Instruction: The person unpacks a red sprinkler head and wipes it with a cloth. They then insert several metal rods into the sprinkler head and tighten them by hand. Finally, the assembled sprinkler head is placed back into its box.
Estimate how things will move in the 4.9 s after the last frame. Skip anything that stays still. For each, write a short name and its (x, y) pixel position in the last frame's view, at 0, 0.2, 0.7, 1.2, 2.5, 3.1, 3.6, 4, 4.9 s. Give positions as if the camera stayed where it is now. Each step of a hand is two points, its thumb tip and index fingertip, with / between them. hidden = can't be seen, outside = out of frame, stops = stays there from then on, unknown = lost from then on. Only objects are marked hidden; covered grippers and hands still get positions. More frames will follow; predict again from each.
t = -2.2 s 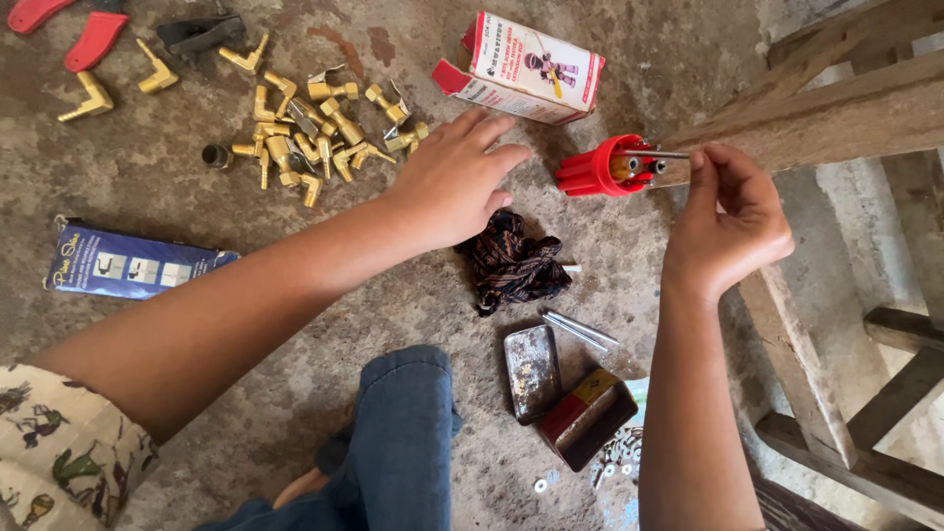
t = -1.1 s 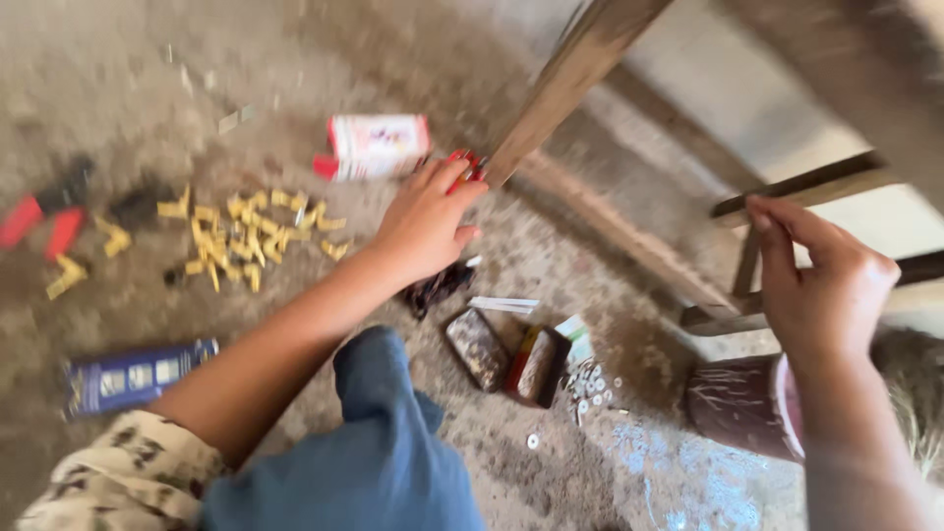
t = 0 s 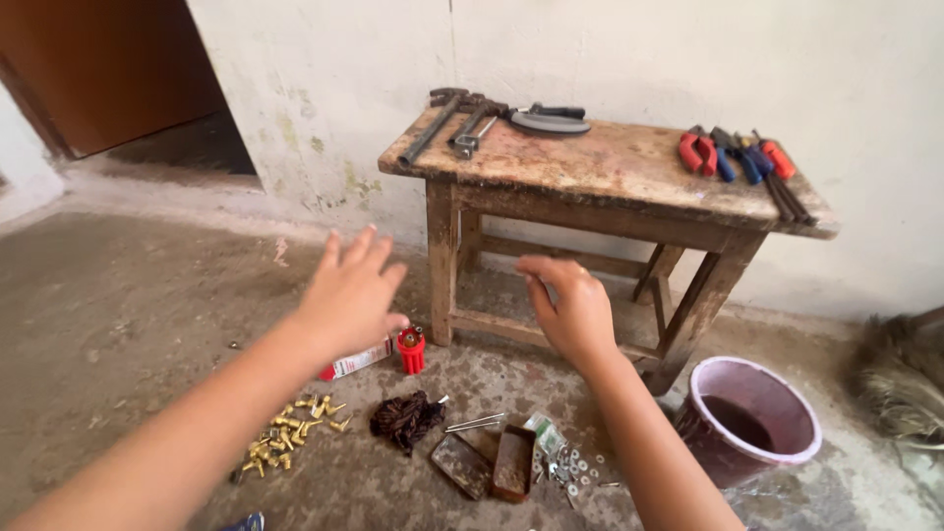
dark patterned cloth: (406, 419) (406, 419) (406, 419) (406, 419) (406, 419) (392, 394) (428, 387) (485, 415) (457, 459)
thin metal rod: (475, 420) (475, 420) (475, 420) (469, 428) (397, 387) (382, 377) (407, 356) (437, 329) (432, 381)
left hand: (404, 323)/(398, 263) (406, 343)/(410, 290) (397, 391)/(404, 343) (394, 404)/(403, 358) (373, 388)/(369, 391) (373, 372)/(364, 381) (420, 351)/(409, 359) (419, 320)/(401, 323) (458, 405)/(458, 402)
right hand: (530, 276)/(522, 265) (525, 332)/(520, 319) (495, 410)/(488, 401) (497, 426)/(494, 421) (417, 388)/(418, 381) (406, 386)/(405, 374) (439, 371)/(438, 349) (492, 409)/(490, 390) (479, 421)/(477, 408)

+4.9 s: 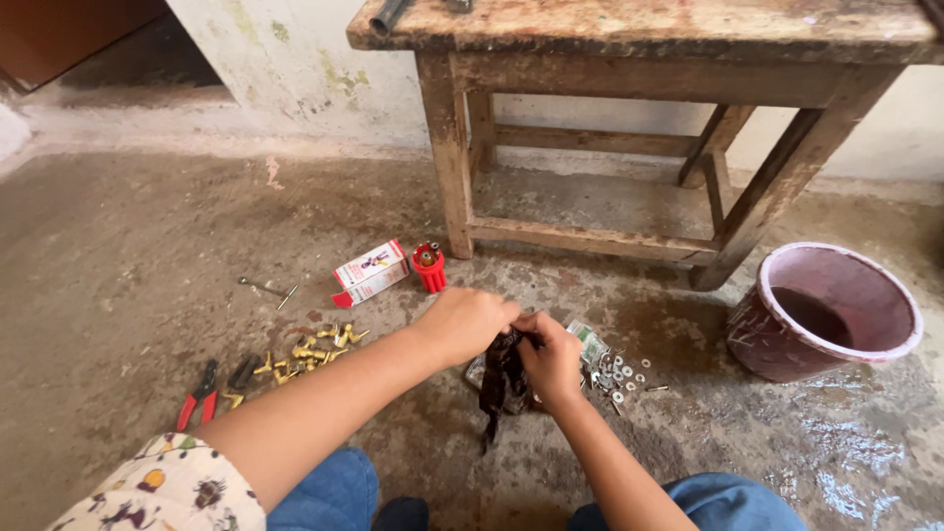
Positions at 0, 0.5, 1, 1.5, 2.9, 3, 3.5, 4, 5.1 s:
dark patterned cloth: (504, 376) (508, 374) (508, 374) (508, 374) (508, 374) (508, 374) (508, 374) (508, 374) (560, 288)
thin metal rod: (469, 300) (469, 332) (534, 313) hidden hidden hidden hidden hidden hidden
thin metal rod: (500, 333) (500, 333) (500, 333) (500, 333) (538, 344) (538, 346) (500, 288) (461, 255) hidden
left hand: (502, 324)/(501, 320) (480, 313)/(465, 305) (464, 251)/(444, 230) (390, 240)/(381, 198) (374, 247)/(363, 206) (375, 248)/(364, 207) (389, 240)/(377, 231) (432, 227)/(434, 231) (549, 242)/(551, 234)
right hand: (525, 337)/(522, 324) (486, 344)/(490, 311) (528, 333)/(536, 299) (502, 273)/(509, 273) (531, 346)/(534, 337) (533, 347)/(536, 339) (496, 298)/(497, 294) (473, 279)/(484, 247) (561, 279)/(579, 257)

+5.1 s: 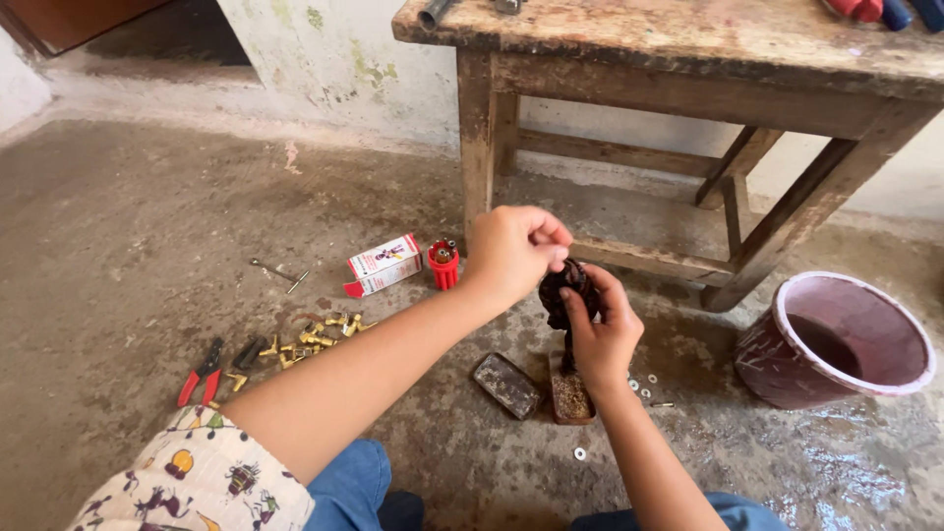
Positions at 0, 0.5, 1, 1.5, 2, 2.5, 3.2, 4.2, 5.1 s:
dark patterned cloth: (566, 296) (565, 303) (586, 255) (615, 275) (585, 367) stops
thin metal rod: hidden (568, 247) (597, 225) (630, 200) hidden hidden (519, 217) (460, 241) (447, 246)
left hand: (561, 250)/(564, 243) (576, 243)/(577, 225) (563, 233)/(578, 222) (613, 206)/(625, 195) (642, 237)/(683, 207) (596, 224)/(613, 190) (429, 253)/(434, 180) (363, 290)/(373, 231) unknown
right hand: (569, 288)/(588, 267) (568, 294)/(587, 276) (593, 250)/(609, 228) (617, 255)/(629, 240) (652, 235)/(658, 226) (657, 212)/(660, 202) (543, 204)/(538, 208) (471, 239)/(471, 238) (458, 236)/(453, 234)

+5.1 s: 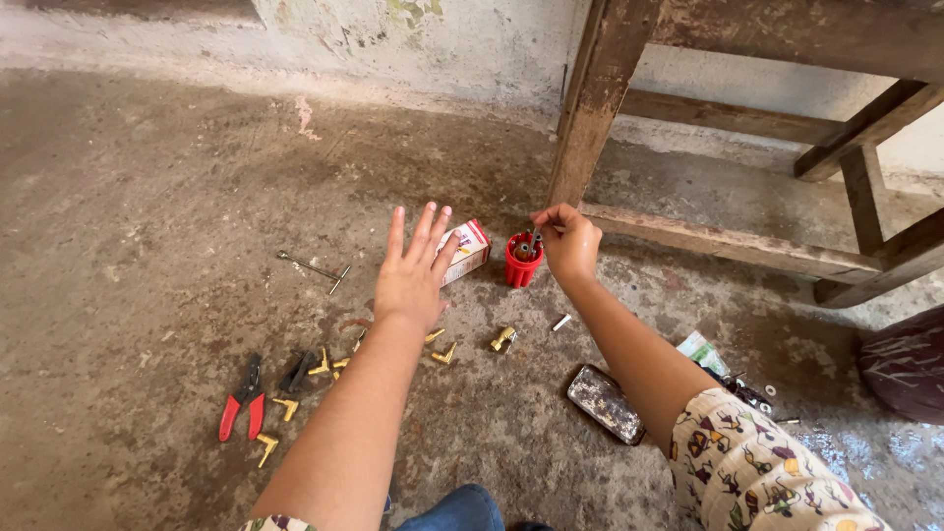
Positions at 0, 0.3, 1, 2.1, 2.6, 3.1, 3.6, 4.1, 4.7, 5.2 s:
red ribbed sprinkler head: (522, 258) (522, 258) (522, 258) (522, 258) (522, 258) (522, 258) (522, 258) (532, 259) (772, 308) (924, 394)
red and white cardboard box: (462, 251) (462, 251) (462, 251) (462, 251) (462, 251) (462, 251) (447, 245) (457, 249) (639, 233) outside
right hand: (547, 223)/(542, 222) (549, 219)/(542, 215) (542, 225)/(537, 224) (654, 342)/(646, 329) (666, 391)/(678, 350) (627, 342)/(632, 307) (503, 277)/(537, 213) (520, 280)/(543, 231) (741, 338)/(783, 222) (896, 407)/outside

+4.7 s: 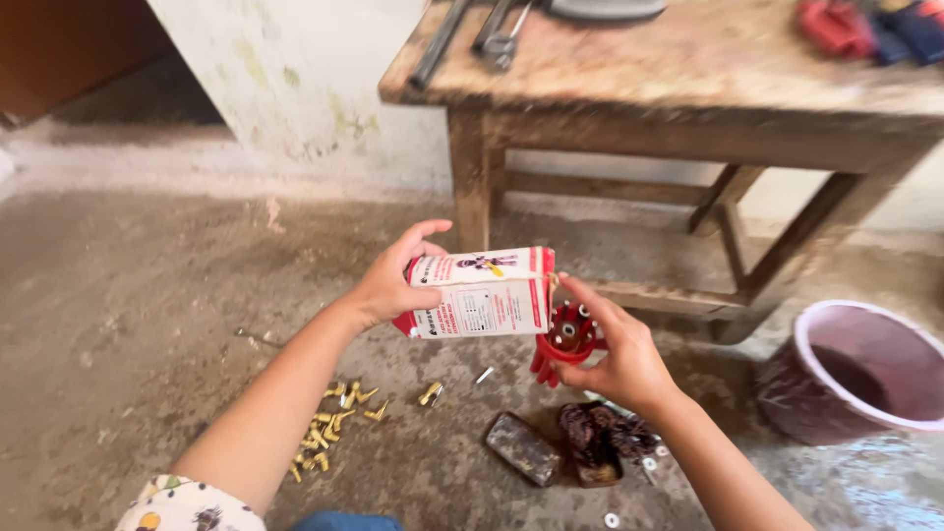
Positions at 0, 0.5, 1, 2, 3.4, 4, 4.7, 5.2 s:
red ribbed sprinkler head: (566, 339) (661, 391) (642, 401) (610, 383) (614, 385) (595, 407) (593, 404) (604, 394)
red and white cardboard box: (478, 292) (649, 289) (546, 335) (543, 395) (521, 386) (535, 405) (560, 425) (570, 434)
left hand: (440, 300)/(451, 228) (562, 295)/(623, 177) (499, 354)/(566, 255) (521, 423)/(599, 341) (513, 437)/(516, 346) (536, 452)/(519, 378) (576, 446)/(569, 371) (589, 451)/(572, 371)
right hand: (560, 366)/(566, 275) (661, 407)/(695, 301) (630, 434)/(653, 316) (595, 409)/(631, 342) (605, 404)/(627, 338) (598, 446)/(639, 368) (578, 443)/(605, 362) (598, 430)/(615, 363)

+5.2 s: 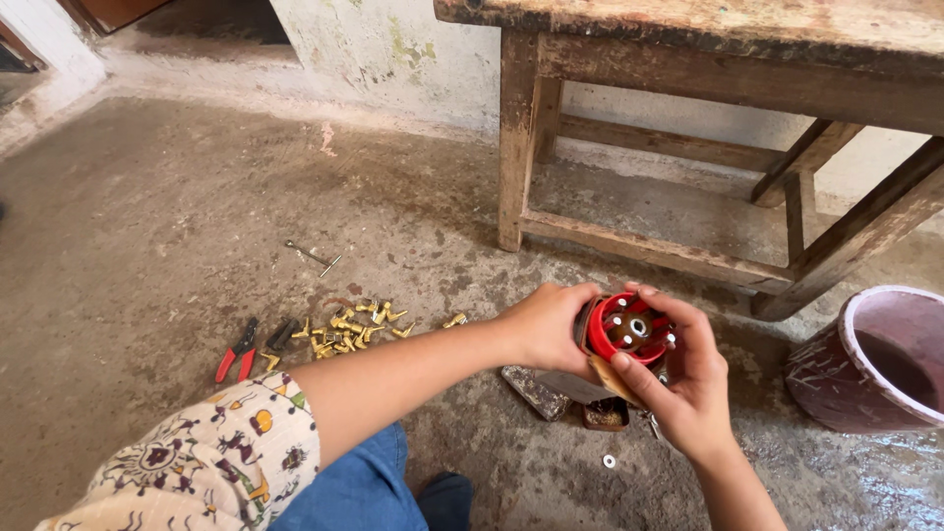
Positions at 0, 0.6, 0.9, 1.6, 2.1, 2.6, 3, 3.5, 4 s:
red ribbed sprinkler head: (630, 329) (627, 336) (636, 323) (646, 315) (644, 326) (636, 359) (627, 365) hidden hidden
red and white cardboard box: (590, 361) (607, 350) (614, 337) (646, 330) (644, 342) (624, 379) (619, 375) (618, 391) (601, 387)
left hand: (605, 382)/(603, 311) (620, 378)/(597, 307) (633, 374)/(604, 301) (638, 378)/(629, 299) (635, 388)/(624, 310) (609, 425)/(598, 360) (610, 425)/(596, 372) (600, 431)/(590, 366) (577, 416)/(578, 368)
right hand: (618, 360)/(647, 301) (618, 370)/(647, 324) (657, 369)/(660, 297) (684, 346)/(686, 285) (655, 353)/(669, 302) (618, 357)/(621, 322) (611, 359)/(611, 314) (613, 374)/(606, 316) (625, 382)/(607, 358)

